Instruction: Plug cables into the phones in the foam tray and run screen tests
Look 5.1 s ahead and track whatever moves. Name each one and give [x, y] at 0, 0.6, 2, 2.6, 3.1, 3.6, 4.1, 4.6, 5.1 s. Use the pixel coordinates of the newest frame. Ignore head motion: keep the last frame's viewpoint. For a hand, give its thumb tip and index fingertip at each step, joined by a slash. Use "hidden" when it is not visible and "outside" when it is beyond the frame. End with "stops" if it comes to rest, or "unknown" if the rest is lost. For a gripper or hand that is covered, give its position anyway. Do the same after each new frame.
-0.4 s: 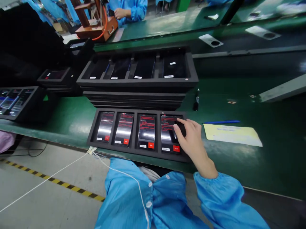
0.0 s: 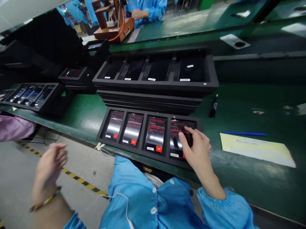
black smartphone: [114, 125] [114, 125] [114, 126] [108, 133] stops
black smartphone: [132, 129] [132, 129] [132, 129] [132, 129] [132, 129] [131, 131] [137, 132] [132, 138] [132, 135]
black smartphone: [155, 135] [155, 135] [155, 135] [153, 135] [156, 141] stops
black smartphone: [181, 139] [183, 145] [181, 144] [181, 144] [181, 144] [181, 144] [181, 144] [181, 144] [182, 147]
white earphone cable: [127, 202] [127, 202] [127, 202] [127, 202] [127, 202] [127, 202] [122, 181] [131, 192] [174, 207]
left hand: [61, 138]/[71, 144] [109, 118]/[109, 128] [109, 117]/[114, 121] [102, 123]/[108, 126] [100, 126]/[104, 133] [95, 129]/[102, 130] [98, 157]/[108, 163] [128, 163]/[133, 173] [182, 175]/[185, 179]
right hand: [180, 135]/[183, 129] [187, 138]/[190, 134] [164, 129]/[168, 123] [158, 129]/[159, 125] [161, 138]/[155, 134] [123, 138]/[124, 137] [116, 140]/[125, 138] [120, 134]/[125, 135] [183, 127]/[177, 126]

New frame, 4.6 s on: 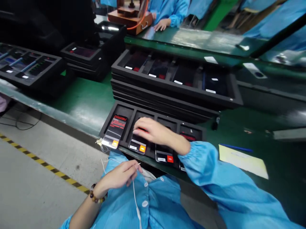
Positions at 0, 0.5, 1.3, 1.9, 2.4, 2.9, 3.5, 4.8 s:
black smartphone: [188, 148] [192, 153] [193, 154] stops
white earphone cable: [134, 192] [169, 208] [165, 208] [166, 207] [167, 206] [166, 205] stops
left hand: [142, 164]/[141, 174] [197, 181]/[191, 183] [198, 179]/[188, 181] [200, 178]/[192, 182] [200, 177]/[192, 181] [199, 174]/[193, 181] [201, 175]/[194, 183] [198, 177]/[193, 182]
right hand: [137, 132]/[137, 133] [197, 135]/[187, 132] [201, 135]/[189, 134] [192, 143]/[191, 133] [189, 150]/[193, 132] [190, 149]/[195, 133] [186, 164]/[200, 146] [188, 163]/[199, 146]

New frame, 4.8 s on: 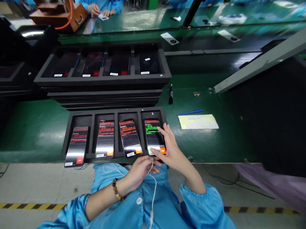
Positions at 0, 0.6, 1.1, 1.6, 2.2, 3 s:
white earphone cable: [155, 187] [152, 188] [138, 189] stops
left hand: [157, 159]/[159, 163] [137, 162]/[141, 169] [128, 162]/[133, 166] [129, 158]/[138, 162] stops
right hand: [152, 147]/[157, 128] [142, 133]/[143, 121] [122, 125]/[123, 119] [126, 125]/[126, 124] [125, 126]/[125, 119] [126, 128]/[126, 119]

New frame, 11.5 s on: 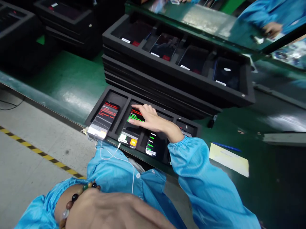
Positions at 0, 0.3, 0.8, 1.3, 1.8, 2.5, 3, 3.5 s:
white earphone cable: [132, 168] [132, 168] [130, 175] [128, 175] [127, 176] [124, 176] [115, 174] [116, 172]
right hand: [129, 121]/[132, 107] [128, 124]/[130, 106] [123, 131]/[126, 108] [121, 133]/[123, 110] [121, 135]/[123, 111] [116, 113]/[118, 102] [104, 105]/[106, 102] [106, 104]/[105, 103]

